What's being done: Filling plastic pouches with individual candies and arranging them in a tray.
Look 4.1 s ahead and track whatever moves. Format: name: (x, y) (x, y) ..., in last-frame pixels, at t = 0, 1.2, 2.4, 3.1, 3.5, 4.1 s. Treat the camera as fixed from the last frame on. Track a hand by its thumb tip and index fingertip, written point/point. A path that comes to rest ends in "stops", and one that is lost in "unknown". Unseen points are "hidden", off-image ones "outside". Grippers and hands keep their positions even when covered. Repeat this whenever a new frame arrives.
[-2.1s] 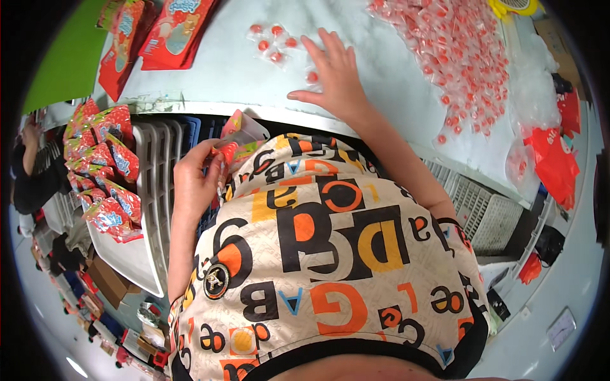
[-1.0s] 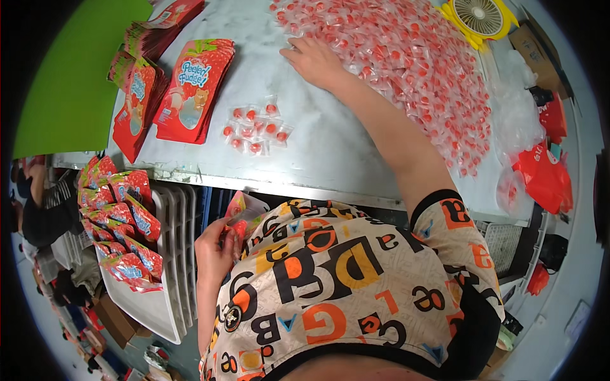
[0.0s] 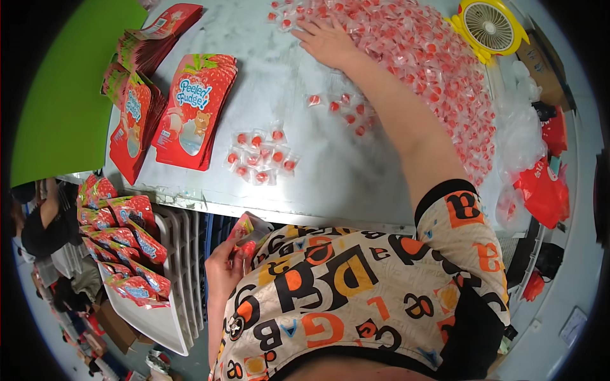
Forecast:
small bunch of wrapped red candies: hidden hidden (341, 113) (337, 113) (330, 107) (300, 92)
left hand: (240, 251)/(238, 239) (246, 252)/(245, 240) (246, 249)/(247, 243) (250, 247)/(250, 243) stops
right hand: (303, 44)/(295, 30) (326, 94)/(323, 73) (351, 131)/(351, 110) (341, 131)/(338, 102) (329, 130)/(327, 89) (304, 112)/(305, 79)

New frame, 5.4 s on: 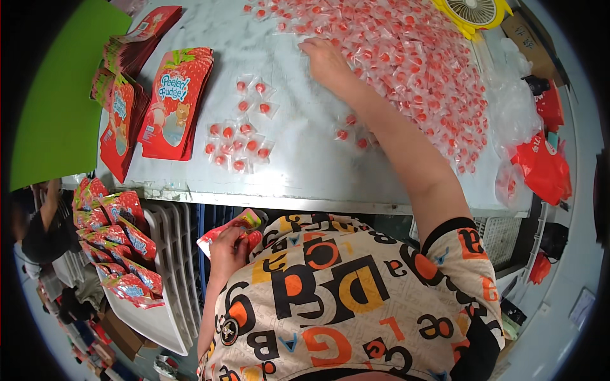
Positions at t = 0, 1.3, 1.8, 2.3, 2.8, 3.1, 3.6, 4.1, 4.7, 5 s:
red Peeled Fudge pouch: (235, 233) (234, 238) (234, 237) (230, 241) (190, 232) (189, 194) (206, 166) (207, 155) (208, 157) (173, 173)
small bunch of wrapped red candies: (253, 96) (253, 96) (253, 96) (245, 100) (240, 95) (212, 111) (195, 130) (203, 121) hidden hidden
left hand: (243, 243)/(243, 235) (245, 245)/(245, 237) (245, 244)/(245, 234) (231, 253)/(230, 243) (183, 249)/(179, 240) (187, 202)/(180, 192) (204, 170)/(198, 158) (203, 156)/(195, 147) (203, 157)/(196, 148) (172, 184)/(164, 177)
right hand: (311, 53)/(298, 43) (314, 75)/(314, 55) (265, 82)/(265, 56) (240, 111)/(234, 94) (236, 96)/(234, 90) (204, 116)/(199, 112) (202, 146)/(200, 120) (185, 117)/(199, 111) (179, 99)/(178, 101) (197, 94)/(189, 67)

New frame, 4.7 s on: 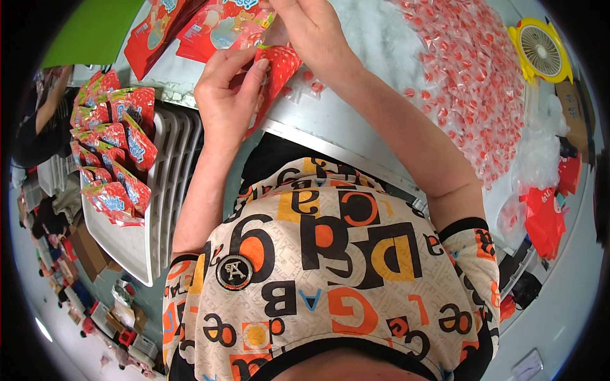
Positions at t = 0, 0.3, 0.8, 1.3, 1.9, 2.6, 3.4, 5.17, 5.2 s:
red Peeled Fudge pouch: (268, 65) (226, 64) (191, 83) (245, 78) (294, 46) (295, 49) (273, 54) (304, 99) (306, 99)
larger bunch of wrapped red candies: (304, 82) (304, 82) (275, 73) (322, 34) (349, 5) (344, 23) hidden hidden hidden
left hand: (263, 63)/(258, 51) (218, 76)/(213, 65) (175, 108)/(167, 103) (229, 82)/(226, 70) (285, 42)/(278, 29) (286, 47)/(282, 34) (255, 57)/(248, 45) (286, 67)/(293, 66) (293, 72)/(299, 69)
right hand: outside outside (268, 83)/(265, 67) (315, 12)/(312, 14) outside outside/(331, 13) (339, 50)/(338, 38) (323, 131)/(335, 112) (322, 133)/(335, 113)

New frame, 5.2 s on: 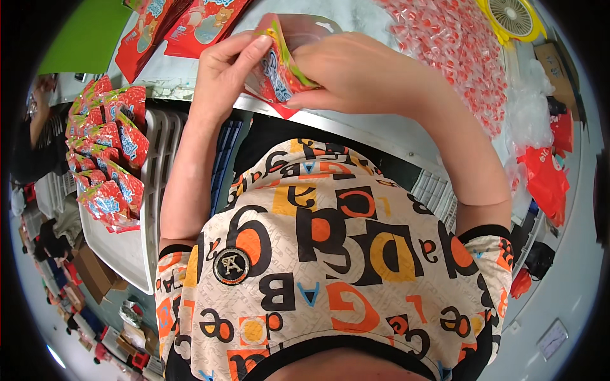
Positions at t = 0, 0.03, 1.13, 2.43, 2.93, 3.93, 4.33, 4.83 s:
red Peeled Fudge pouch: (284, 69) (286, 69) (287, 90) (290, 78) (303, 94) (318, 90) (305, 72) (281, 61)
left hand: (265, 43)/(271, 44) (271, 45)/(277, 45) (277, 67)/(282, 60) (257, 48)/(258, 39) (275, 54)/(274, 47) (259, 32)/(279, 33) (242, 23)/(260, 23) (245, 59)/(256, 56)
right hand: (304, 93)/(314, 76) (305, 98)/(315, 78) (316, 125)/(318, 110) (342, 56)/(338, 39) (338, 64)/(335, 56) (371, 38)/(348, 34) (347, 67)/(341, 70) (335, 65)/(331, 61)

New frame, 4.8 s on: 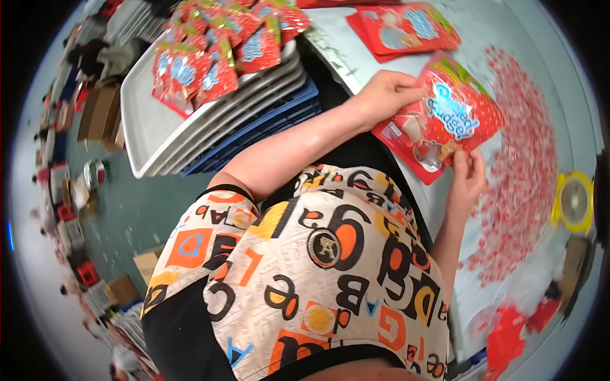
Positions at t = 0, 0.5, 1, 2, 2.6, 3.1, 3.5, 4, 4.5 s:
red Peeled Fudge pouch: (439, 119) (344, 72) (139, 57) (182, 22) (163, 31) (163, 31) hidden hidden hidden
red Peeled Fudge pouch: (408, 30) (408, 30) (408, 30) (408, 30) (413, 39) (434, 61) (421, 116) (416, 134) (452, 138)
left hand: (422, 93)/(427, 98) (303, 56)/(309, 63) (126, 48)/(129, 48) (169, 47)/(169, 48) (147, 71)/(146, 74) (160, 63)/(157, 68) (395, 97)/(402, 85) (430, 141)/(419, 144) (445, 162)/(437, 163)
right hand: (461, 153)/(459, 146) (412, 133)/(412, 116) (397, 137)/(393, 126) (456, 68)/(455, 63) (435, 47)/(458, 40) (468, 88)/(465, 85) (444, 145)/(437, 141) (437, 157)/(434, 163) (443, 161)/(453, 161)

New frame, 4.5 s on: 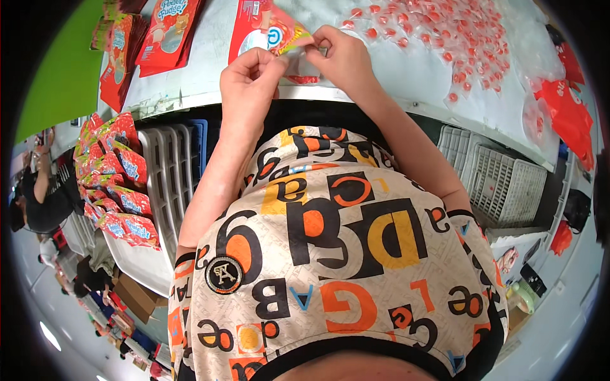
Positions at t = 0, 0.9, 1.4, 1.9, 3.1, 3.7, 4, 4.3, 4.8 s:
red Peeled Fudge pouch: (269, 36) (302, 26) (309, 34) (293, 75) (242, 133) (229, 153) (228, 161) (224, 159) (223, 163)
small bunch of wrapped red candies: hidden hidden hidden hidden (297, 26) (288, 25) (280, 23) (280, 23) (231, 37)
left hand: (284, 59)/(280, 70) (339, 62)/(333, 69) (341, 91)/(333, 95) (327, 105)/(330, 59) (224, 135)/(223, 125) (226, 151)/(228, 140) (224, 158)/(226, 147) (223, 160)/(225, 149) (223, 162)/(224, 152)
right hand: (303, 53)/(312, 41) (331, 55)/(316, 43) (316, 59)/(301, 46) (306, 92)/(286, 72) (367, 30)/(361, 17) (318, 24)/(311, 11) (297, 24)/(291, 5) (291, 40)/(285, 5) (268, 16)/outside

